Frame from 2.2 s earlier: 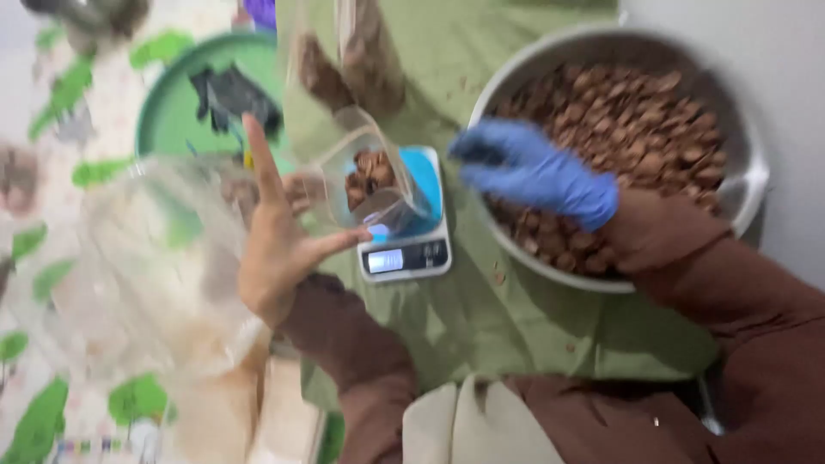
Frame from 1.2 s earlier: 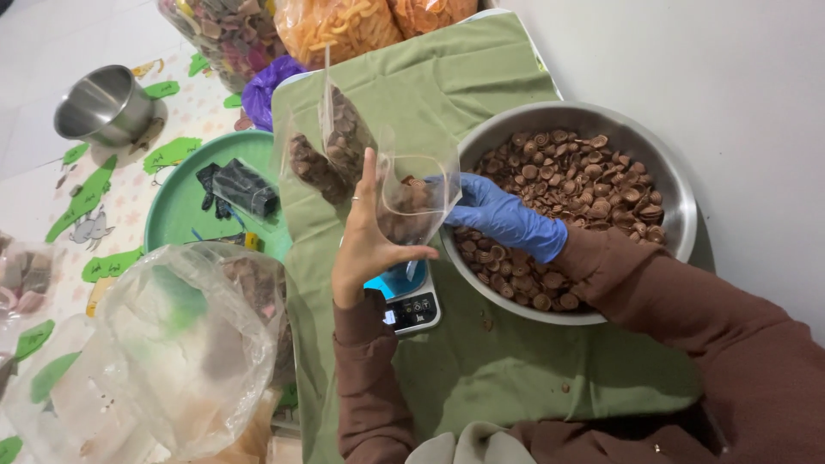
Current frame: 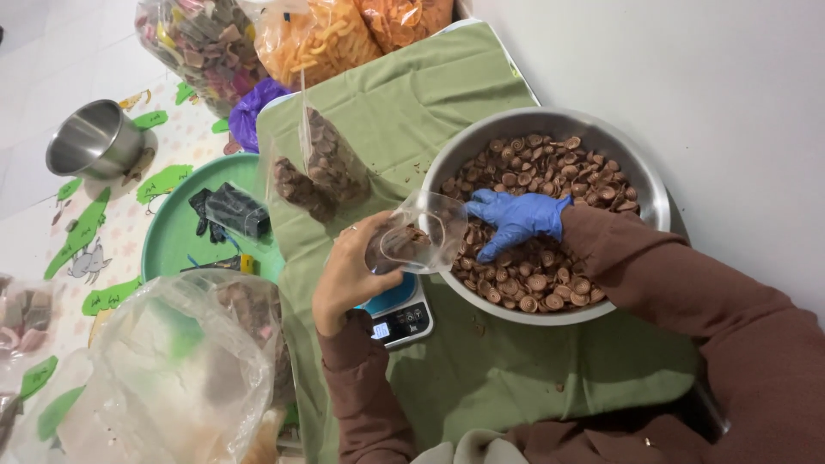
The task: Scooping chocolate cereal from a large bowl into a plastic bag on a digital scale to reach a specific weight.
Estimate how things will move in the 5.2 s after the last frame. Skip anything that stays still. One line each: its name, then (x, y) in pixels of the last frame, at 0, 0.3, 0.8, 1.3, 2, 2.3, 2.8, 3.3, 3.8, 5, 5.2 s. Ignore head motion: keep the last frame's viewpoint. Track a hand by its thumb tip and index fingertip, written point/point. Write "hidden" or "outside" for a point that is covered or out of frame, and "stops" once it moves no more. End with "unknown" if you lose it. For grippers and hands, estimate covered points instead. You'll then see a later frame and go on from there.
clear zip pouch of chocolate cereal: (412, 240) (417, 244) (419, 245) (426, 243) (426, 250) (425, 250) (423, 240) (420, 237) (421, 235) (412, 208) (410, 207)
left hand: (401, 277)/(395, 214) (400, 283)/(397, 215) (400, 285)/(393, 217) (406, 286)/(404, 216) (405, 291)/(403, 221) (408, 292)/(403, 222) (402, 276)/(402, 210) (398, 277)/(397, 208) (397, 277)/(396, 206) (408, 256)/(387, 184) (408, 255)/(387, 183)
right hand: (478, 270)/(465, 206) (478, 270)/(464, 205) (480, 265)/(460, 208) (485, 261)/(469, 208) (485, 259)/(465, 197) (485, 270)/(465, 196) (483, 259)/(465, 205) (488, 263)/(457, 207) (488, 255)/(457, 221) (466, 168)/(460, 168) (462, 150)/(458, 170)

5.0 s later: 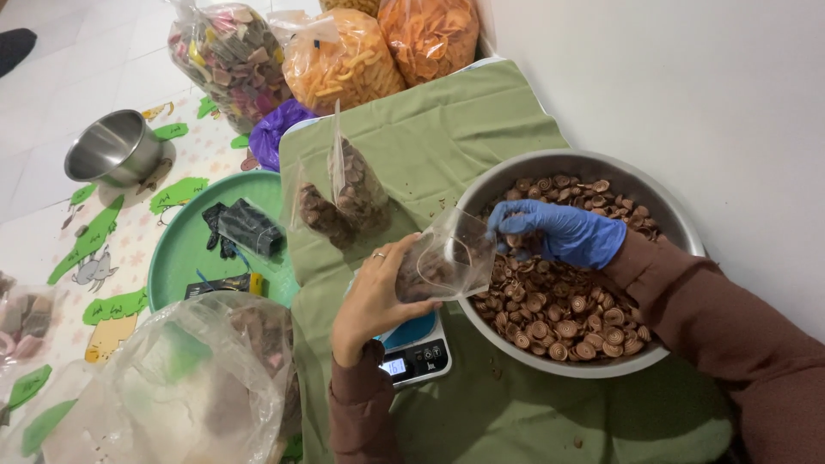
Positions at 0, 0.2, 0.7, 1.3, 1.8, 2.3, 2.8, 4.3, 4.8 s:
handful of chocolate cereal: (521, 238) (520, 239) (506, 197) (491, 218) (490, 225) (491, 226) (491, 228) (477, 243) hidden
right hand: (499, 225)/(492, 223) (495, 206)/(489, 224) (501, 157)/(485, 169) (497, 182)/(474, 201) (495, 187)/(485, 214) (497, 186)/(480, 203) (496, 183)/(481, 193) (509, 184)/(486, 200) (499, 192)/(480, 211)

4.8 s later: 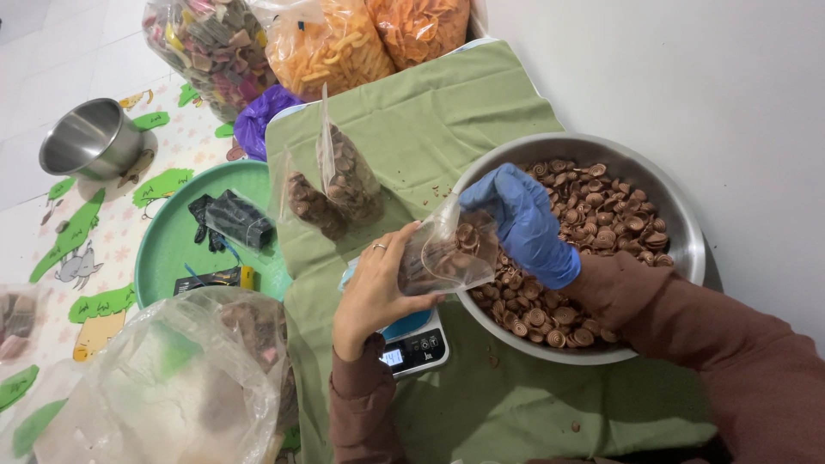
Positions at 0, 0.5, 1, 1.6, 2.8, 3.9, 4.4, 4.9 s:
right hand: (498, 176)/(478, 197) (513, 184)/(514, 172) (522, 233)/(503, 185) (522, 257)/(512, 227) (562, 295)/(505, 239) (536, 242)/(507, 225) (530, 244)/(510, 198) (545, 257)/(497, 231)

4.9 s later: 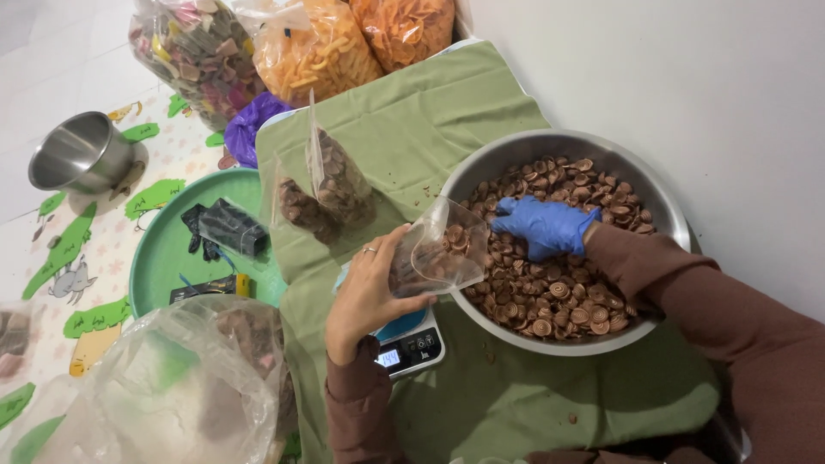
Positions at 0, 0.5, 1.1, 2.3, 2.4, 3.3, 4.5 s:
handful of chocolate cereal: hidden (521, 209) (521, 206) (494, 202) (491, 202) (469, 228) hidden
right hand: (537, 252)/(489, 228) (516, 239)/(505, 225) (506, 159)/(492, 197) (493, 172)/(463, 176) (500, 165)/(466, 174) (481, 169)/(459, 190) (528, 150)/(470, 142)

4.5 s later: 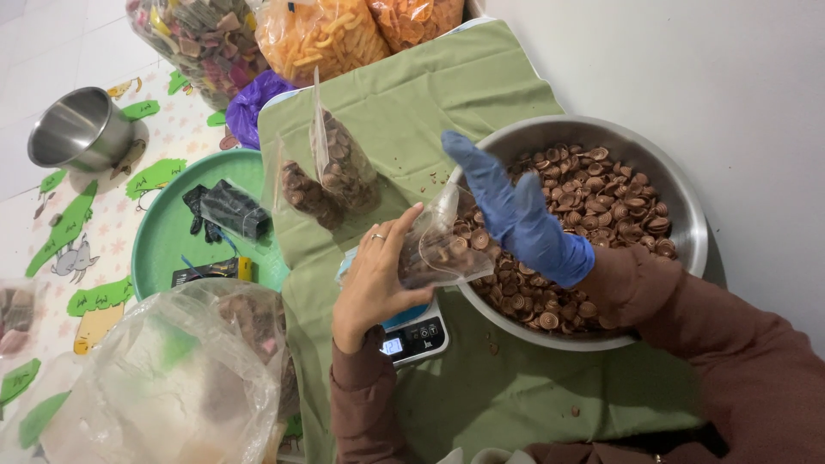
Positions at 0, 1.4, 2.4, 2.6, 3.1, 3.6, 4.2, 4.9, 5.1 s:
clear zip pouch of chocolate cereal: (445, 244) (342, 292) (351, 277) (351, 277) (351, 277) (354, 264) (378, 251) (381, 261) (383, 257)
left hand: (429, 293)/(418, 207) (366, 333)/(322, 275) (364, 345)/(251, 273) (364, 346)/(240, 269) (364, 348)/(243, 268) (370, 326)/(320, 228) (389, 315)/(368, 227) (399, 317)/(387, 237) (397, 296)/(382, 277)
right hand: (546, 136)/(484, 126) (474, 200)/(445, 207) (481, 197)/(453, 206) (469, 199)/(452, 212) (446, 234)/(439, 224) (423, 291)/(405, 223) (382, 274)/(370, 232) (384, 313)/(377, 237) (386, 293)/(376, 227)

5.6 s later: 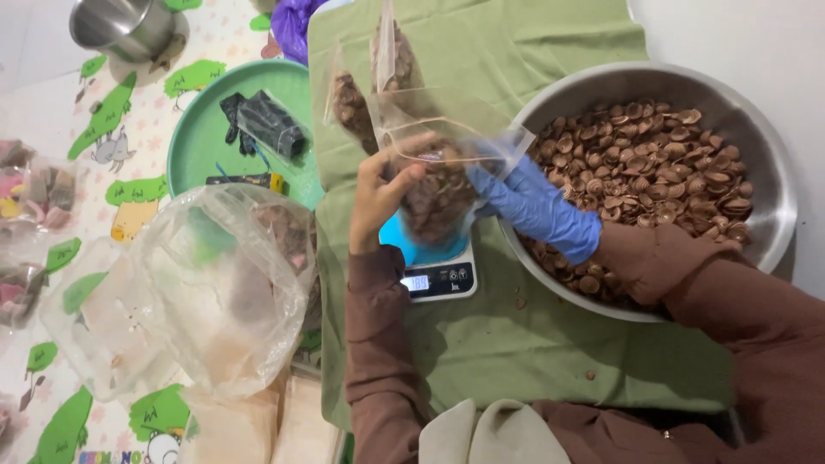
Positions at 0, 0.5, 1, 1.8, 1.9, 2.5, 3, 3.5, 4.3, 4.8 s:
clear zip pouch of chocolate cereal: (441, 180) (449, 150) (431, 142) (479, 172) (480, 172) (493, 152) (474, 160) (481, 180) (477, 195) (484, 264)
left hand: (428, 164)/(427, 134) (486, 210)/(388, 91) (466, 175)/(354, 117) (467, 219)/(433, 120) (470, 219)/(436, 120) (483, 188)/(422, 96) (477, 202)/(454, 118) (481, 237)/(463, 134) (474, 171)/(468, 160) (472, 215)/(470, 225)
right hand: (454, 166)/(444, 152) (470, 177)/(467, 122) (492, 161)/(484, 128) (533, 225)/(513, 187) (506, 229)/(512, 184) (480, 238)/(486, 103) (467, 204)/(470, 139) (477, 191)/(483, 136) (498, 166)/(501, 164) (534, 190)/(518, 184)

